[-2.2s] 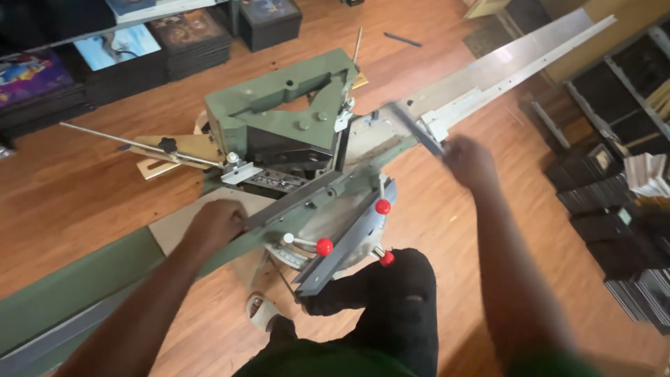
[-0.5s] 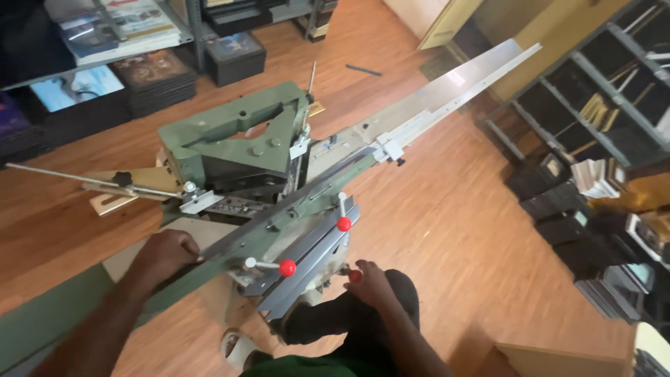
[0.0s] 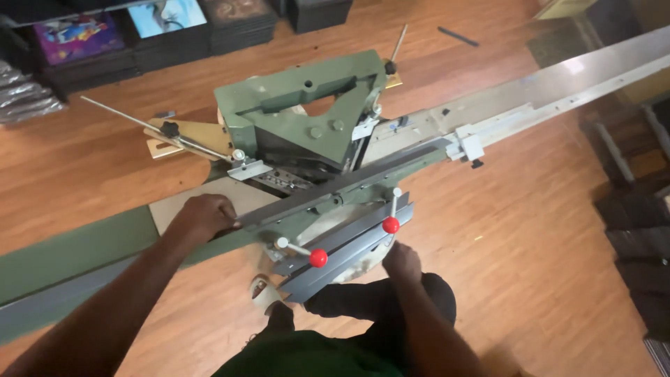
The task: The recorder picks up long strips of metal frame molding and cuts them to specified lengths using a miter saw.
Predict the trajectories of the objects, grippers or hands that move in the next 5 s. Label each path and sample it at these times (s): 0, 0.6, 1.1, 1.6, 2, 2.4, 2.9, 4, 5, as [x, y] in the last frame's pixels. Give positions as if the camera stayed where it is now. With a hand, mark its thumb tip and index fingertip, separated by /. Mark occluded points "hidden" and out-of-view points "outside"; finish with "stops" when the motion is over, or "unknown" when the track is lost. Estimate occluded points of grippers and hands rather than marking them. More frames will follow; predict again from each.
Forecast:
long gray frame molding strip: [239, 222] [239, 223] [240, 223] [241, 222] [239, 222] [242, 218] [237, 218] [190, 235] [256, 214]
short gray mitered molding piece: hidden hidden hidden hidden hidden hidden [394, 156] [389, 156] [355, 244]
cutter lever with red knob: [398, 254] [402, 249] [401, 252] [412, 236] [400, 255] [417, 218] [395, 263] [388, 279] hidden
left hand: [238, 224]/[229, 221] [237, 228]/[228, 224] [237, 227]/[229, 223] [237, 227]/[229, 224] [237, 226]/[228, 225] [239, 226]/[229, 223] [239, 221]/[229, 218] [186, 235]/[187, 232] [256, 218]/[262, 212]
right hand: [390, 248]/[392, 252] [393, 244]/[394, 245] [392, 248]/[392, 248] [396, 234]/[403, 234] [388, 248]/[391, 249] [399, 219]/[404, 216] [387, 251]/[391, 252] [420, 149]/[415, 143] [367, 251]/[364, 264]

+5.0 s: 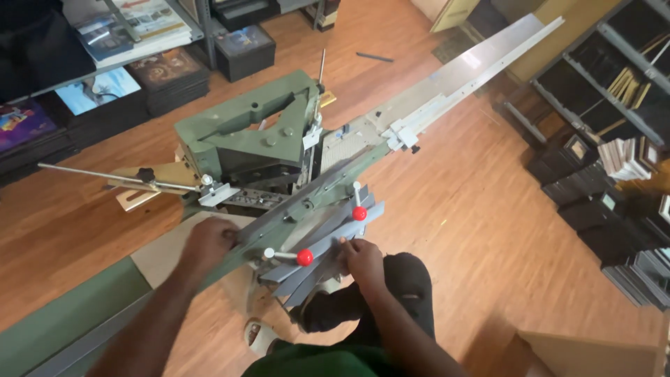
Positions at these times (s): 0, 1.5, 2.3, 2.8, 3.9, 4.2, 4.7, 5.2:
long gray frame molding strip: [232, 239] [217, 252] stops
cutter lever with red knob: hidden [365, 268] [376, 249] [376, 249] [380, 228] [373, 256] [381, 211] [380, 211]
left hand: [233, 242]/[237, 236] [212, 256]/[207, 252] [211, 261]/[206, 260] stops
right hand: [340, 241]/[341, 255] [350, 267]/[359, 262] [365, 246]/[366, 244] [366, 247]/[368, 246] [361, 232]/[365, 228] [364, 251]/[365, 250] [365, 229]/[370, 223] [365, 225]/[367, 218]

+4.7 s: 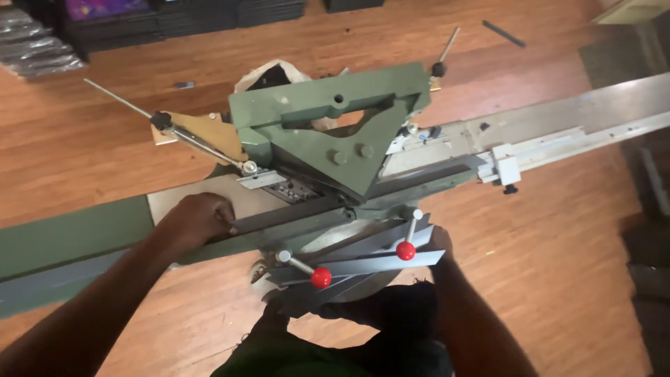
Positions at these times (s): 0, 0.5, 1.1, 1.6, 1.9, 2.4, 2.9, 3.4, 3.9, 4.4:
long gray frame molding strip: [241, 225] [241, 226] [237, 226] [217, 230] [222, 228] [205, 222] [220, 216] [230, 212] [247, 208] [251, 210]
short gray mitered molding piece: hidden hidden hidden [415, 180] [414, 177] [401, 168] [455, 263] [363, 272] [360, 274] [361, 282]
cutter lever with red knob: [435, 241] [435, 241] [430, 264] [395, 304] [396, 312] stops
left hand: [233, 232]/[227, 228] [235, 231]/[228, 227] [235, 234]/[228, 228] [237, 231]/[231, 223] [237, 229]/[229, 218] [242, 220]/[235, 210] [264, 213]/[248, 202] [257, 210]/[247, 200] [266, 202]/[272, 195] [262, 204]/[266, 199]
right hand: [407, 246]/[415, 241] [409, 242]/[414, 235] [404, 253]/[412, 249] [394, 288]/[397, 279] [476, 190]/[475, 178] [439, 166]/[435, 156] [451, 273]/[447, 281] [378, 270]/[379, 274] [365, 264]/[371, 269] [396, 317]/[395, 326]

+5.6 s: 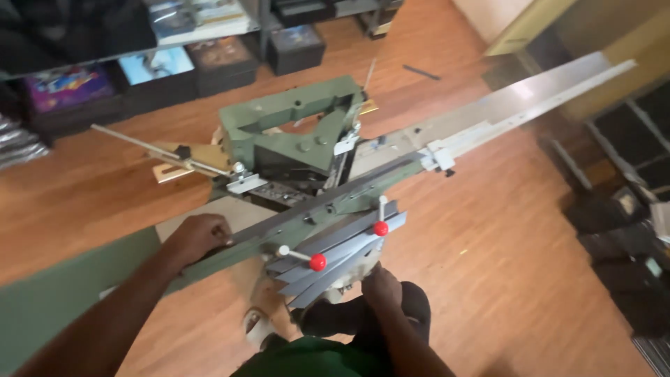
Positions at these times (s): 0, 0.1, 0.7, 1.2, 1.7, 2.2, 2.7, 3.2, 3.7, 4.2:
cutter lever with red knob: [379, 282] [379, 281] [389, 264] [378, 281] [398, 253] [392, 261] [395, 257] [401, 246] [385, 272] [402, 230]
right hand: [365, 276]/[370, 268] [369, 273]/[372, 268] [373, 259]/[378, 258] [370, 274]/[373, 270] [379, 249]/[383, 241] [380, 256]/[382, 255] [381, 256]/[387, 255] [380, 245]/[388, 232] [372, 268]/[376, 268] [387, 234]/[382, 232]

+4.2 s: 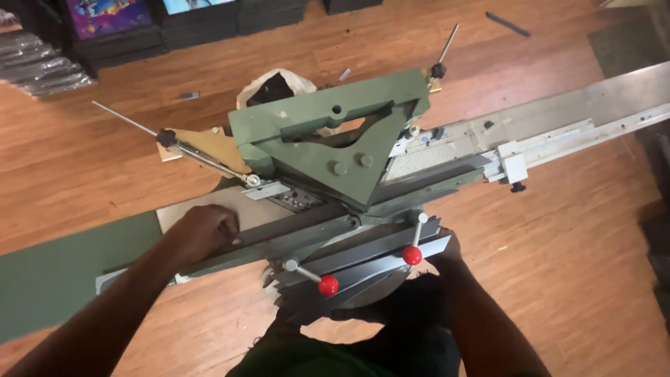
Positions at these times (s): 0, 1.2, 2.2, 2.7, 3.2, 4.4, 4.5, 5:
long gray frame molding strip: [285, 224] [232, 233] [218, 238] [273, 220] [295, 221] [350, 187] [356, 186] [379, 176]
short gray mitered molding piece: [424, 177] [424, 177] [402, 174] [472, 282] [373, 293] [368, 290] stops
cutter lever with red knob: [443, 246] [419, 296] [412, 314] [412, 314] [412, 314] [412, 314] [412, 314] [410, 292]
left hand: [239, 242]/[230, 238] [242, 233]/[238, 229] [234, 237]/[229, 229] [283, 220]/[256, 204] [243, 226]/[243, 221] [294, 200]/[298, 193] [295, 201]/[297, 194] [301, 191]/[295, 188]
right hand: [422, 237]/[417, 233] [407, 267]/[410, 264] [426, 176]/[423, 164] [472, 262]/[473, 285] [394, 272]/[390, 276] [421, 323]/[418, 331] [422, 322]/[419, 327] [392, 289]/[406, 280]

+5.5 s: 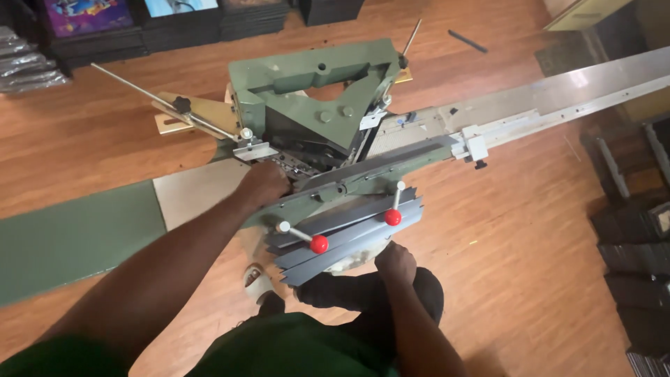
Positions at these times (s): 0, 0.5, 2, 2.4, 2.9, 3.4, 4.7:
cutter lever with red knob: [394, 259] [398, 258] [409, 243] [384, 272] [414, 237] [383, 269] [408, 242]
right hand: [384, 249]/[385, 252] [387, 250]/[391, 253] [392, 231]/[399, 228] [381, 257]/[383, 257] [391, 225]/[400, 220] [379, 254]/[381, 257] [388, 235]/[394, 236]

